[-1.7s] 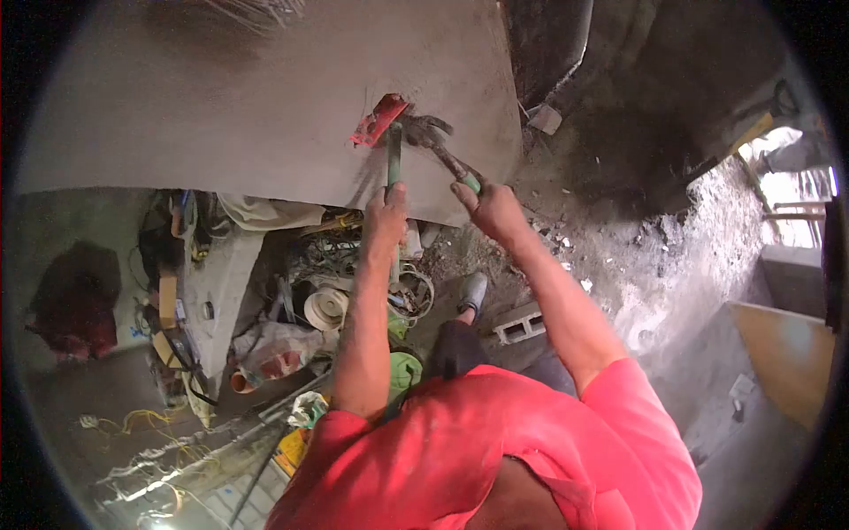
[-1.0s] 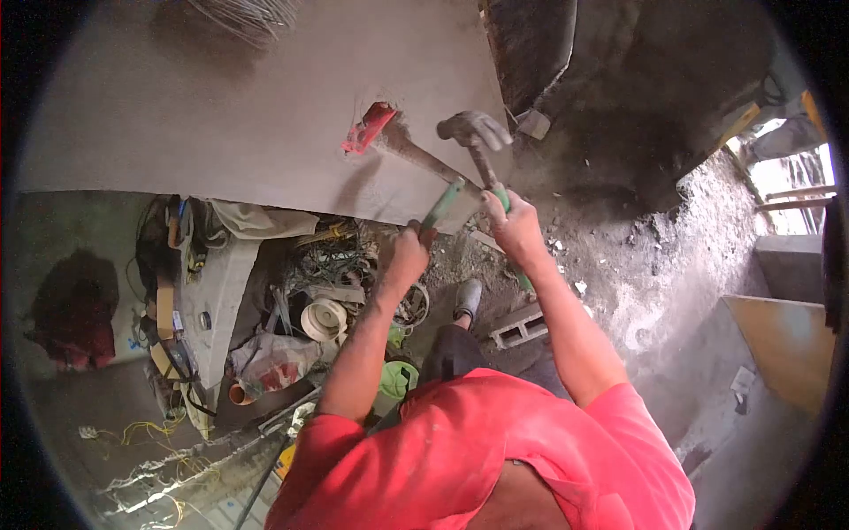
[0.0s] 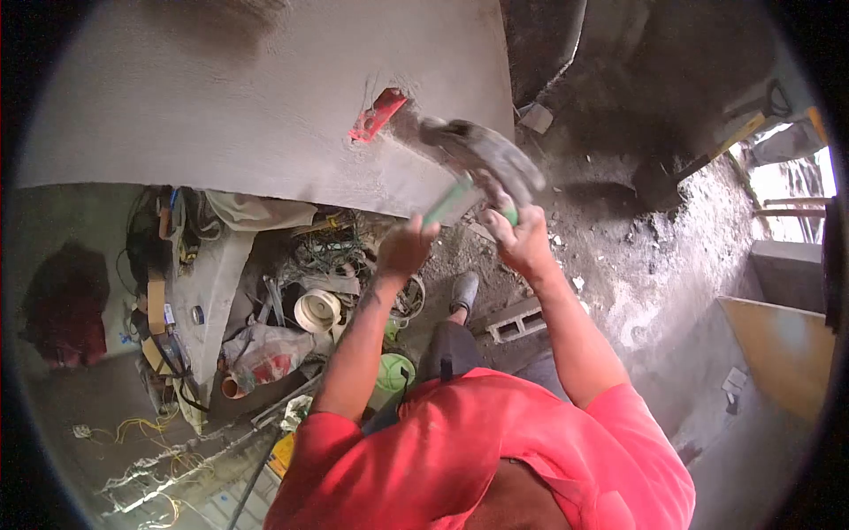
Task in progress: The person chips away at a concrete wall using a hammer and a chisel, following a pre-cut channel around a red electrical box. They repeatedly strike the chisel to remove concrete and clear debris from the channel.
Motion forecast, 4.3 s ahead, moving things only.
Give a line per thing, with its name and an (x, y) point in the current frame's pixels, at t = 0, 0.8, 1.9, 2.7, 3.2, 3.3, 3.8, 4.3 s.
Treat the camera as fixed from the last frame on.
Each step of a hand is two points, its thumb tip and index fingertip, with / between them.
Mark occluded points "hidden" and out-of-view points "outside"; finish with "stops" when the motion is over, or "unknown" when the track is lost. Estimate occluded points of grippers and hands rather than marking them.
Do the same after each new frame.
claw hammer with green handle: (495, 192) (543, 204) (468, 199) (453, 167) (532, 147) (531, 168) (519, 242) (521, 238)
chisel with green pipe handle: (443, 204) (416, 172) (412, 174) (400, 174) (436, 184) (429, 183) (411, 166) (412, 168)
left hand: (437, 227)/(421, 224) (421, 191)/(409, 203) (415, 195)/(405, 209) (406, 185)/(399, 205) (435, 218)/(423, 210) (432, 203)/(416, 207) (409, 183)/(398, 194) (410, 184)/(400, 194)
right hand: (482, 209)/(489, 200) (529, 221)/(524, 231) (465, 212)/(473, 206) (456, 186)/(478, 188) (521, 166)/(524, 167) (526, 183)/(525, 188) (499, 244)/(512, 229) (478, 221)/(489, 201)

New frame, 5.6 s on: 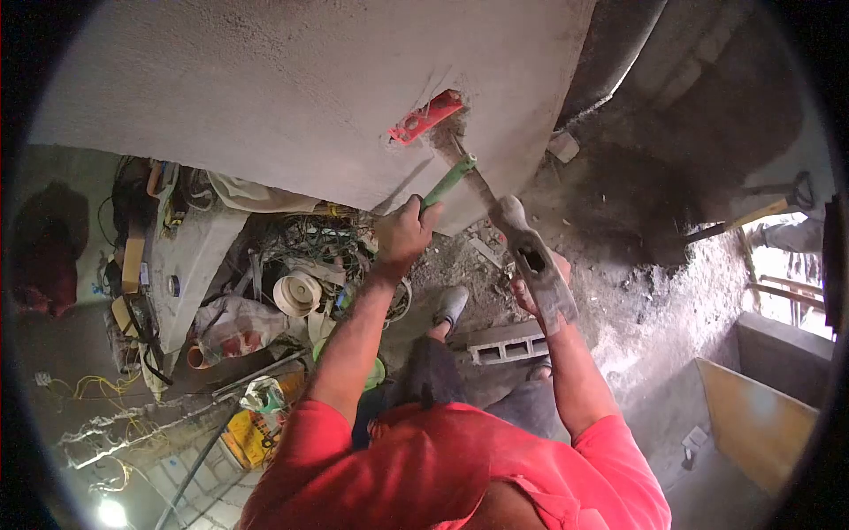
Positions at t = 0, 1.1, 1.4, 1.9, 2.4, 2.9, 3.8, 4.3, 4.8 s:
claw hammer with green handle: (535, 268) (502, 186) (494, 205) (553, 321) (545, 306) (474, 218) (476, 288) (467, 284) (460, 278)
chisel with green pipe handle: (443, 187) (437, 176) (437, 190) (447, 267) (441, 180) (432, 175) stops
left hand: (437, 204)/(420, 209) (443, 204)/(436, 222) (441, 200)/(437, 218) (448, 286)/(441, 292) (445, 202)/(437, 212) (442, 206)/(431, 205) (441, 193)/(430, 199) stops
right hand: (506, 271)/(518, 253) (507, 221)/(530, 216) (499, 221)/(519, 212) (549, 330)/(553, 340) (538, 318)/(544, 319) (480, 237)/(512, 230) (485, 312)/(516, 289) (480, 309)/(509, 282) (476, 282)/(507, 258)

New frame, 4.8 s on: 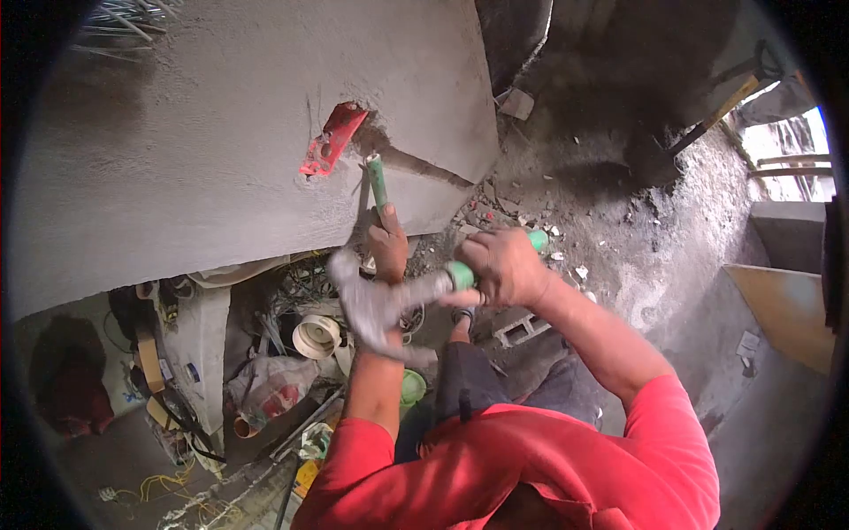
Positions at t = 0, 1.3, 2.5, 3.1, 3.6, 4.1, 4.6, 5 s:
claw hammer with green handle: (427, 286) (579, 238) (318, 257) (562, 307) (557, 287) (539, 254) (535, 222) (521, 203)
chisel with green pipe handle: (379, 189) (470, 254) (233, 195) (417, 230) (398, 199) (381, 187) (392, 208) (385, 196)
left hand: (392, 204)/(387, 209) (468, 276)/(474, 294) (287, 252)/(262, 250) (413, 264)/(401, 247) (398, 225)/(381, 218) (389, 213)/(380, 219) (393, 233)/(381, 238) (388, 221)/(381, 231)
right hand: (444, 286)/(471, 248) (574, 245)/(569, 252) (334, 286)/(380, 246) (560, 321)/(565, 318) (554, 308)/(559, 304) (539, 272)/(547, 277) (534, 246)/(528, 262) (522, 229)/(517, 242)

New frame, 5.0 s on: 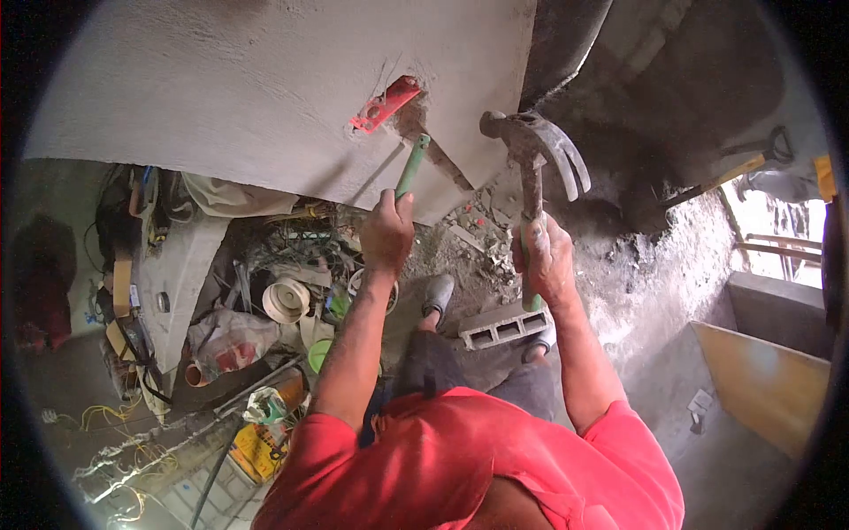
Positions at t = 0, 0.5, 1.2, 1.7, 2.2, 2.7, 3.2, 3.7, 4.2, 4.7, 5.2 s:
claw hammer with green handle: (533, 199) (464, 168) (558, 342) (569, 376) (546, 247) (535, 216) (463, 176) (463, 161) (474, 166) (539, 228) (512, 196)
chisel with green pipe handle: (411, 168) (403, 161) (400, 309) (414, 270) (418, 176) (409, 162) (402, 163) (404, 162) (407, 171) (421, 182) (421, 166)
left hand: (408, 191)/(398, 199) (404, 182)/(398, 192) (396, 319)/(385, 326) (416, 286)/(402, 286) (417, 199)/(404, 200) (409, 185)/(401, 194) (405, 181)/(398, 194) (405, 186)/(399, 197) (417, 194)/(404, 195) (423, 204)/(409, 209) (427, 189)/(413, 199)
right hand: (532, 217)/(520, 232) (461, 192)/(479, 193) (551, 320)/(554, 330) (563, 367)/(569, 374) (545, 263)/(542, 276) (521, 235)/(520, 220) (459, 198)/(472, 188) (462, 184)/(478, 183) (474, 192)/(493, 190) (534, 239)/(528, 249) (501, 207)/(500, 201)

